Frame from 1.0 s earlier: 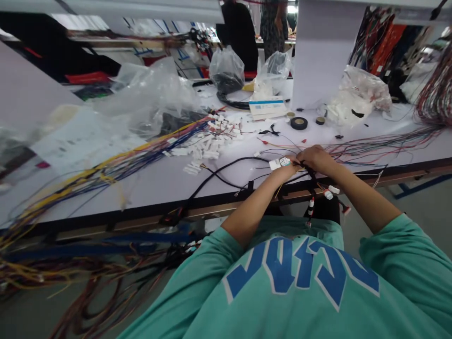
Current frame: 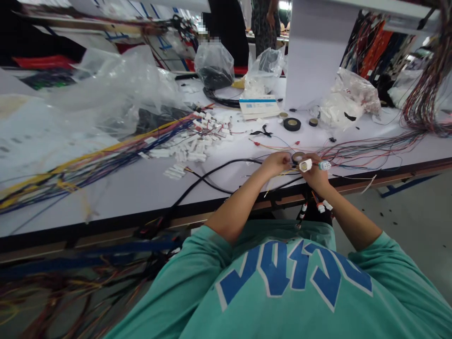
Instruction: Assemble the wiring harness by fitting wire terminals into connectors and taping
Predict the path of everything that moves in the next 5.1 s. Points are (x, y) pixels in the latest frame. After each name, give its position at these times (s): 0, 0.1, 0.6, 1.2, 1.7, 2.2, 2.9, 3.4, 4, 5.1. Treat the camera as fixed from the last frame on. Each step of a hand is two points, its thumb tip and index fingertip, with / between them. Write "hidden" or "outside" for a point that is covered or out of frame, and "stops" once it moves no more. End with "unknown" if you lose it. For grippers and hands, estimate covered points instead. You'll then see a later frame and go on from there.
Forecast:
small black tape roll: (298, 158) (300, 159) (299, 157) (299, 169) (300, 178) (296, 177) hidden hidden hidden hidden
left hand: (291, 168)/(289, 167) (292, 168)/(288, 169) (293, 166)/(293, 166) (302, 176)/(302, 163) (300, 172)/(300, 172) (299, 169)/(302, 168) (298, 170)/(298, 170) (297, 170)/(300, 169) (296, 165)/(296, 159) (285, 169)/(289, 170)
right hand: (299, 166)/(298, 165) (301, 165)/(301, 166) (305, 166)/(305, 168) (305, 164)/(305, 166) (296, 163)/(302, 169) (297, 185)/(297, 177) (304, 168)/(303, 167) (301, 167)/(302, 169) (313, 138)/(309, 138) (310, 139)/(308, 139)

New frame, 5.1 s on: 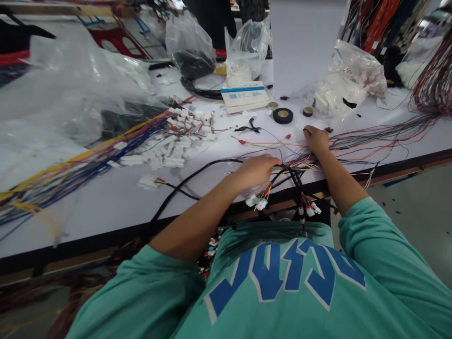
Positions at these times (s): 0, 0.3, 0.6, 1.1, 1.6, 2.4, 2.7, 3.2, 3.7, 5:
left hand: (276, 169)/(281, 169) (302, 183)/(286, 166) (282, 178)/(283, 172) (279, 173)/(275, 176) (275, 175)/(271, 176) (272, 171)/(266, 174) (273, 170)/(267, 177) (276, 171)/(269, 180) (276, 170)/(269, 178) (273, 173)/(276, 172)
right hand: (306, 131)/(303, 131) (305, 132)/(303, 132) (305, 132)/(302, 132) (305, 131)/(310, 115) (308, 127)/(313, 115) (297, 184)/(303, 186) (298, 163)/(298, 168) (270, 182)/(271, 182) (272, 191)/(279, 188) (275, 157)/(275, 165)

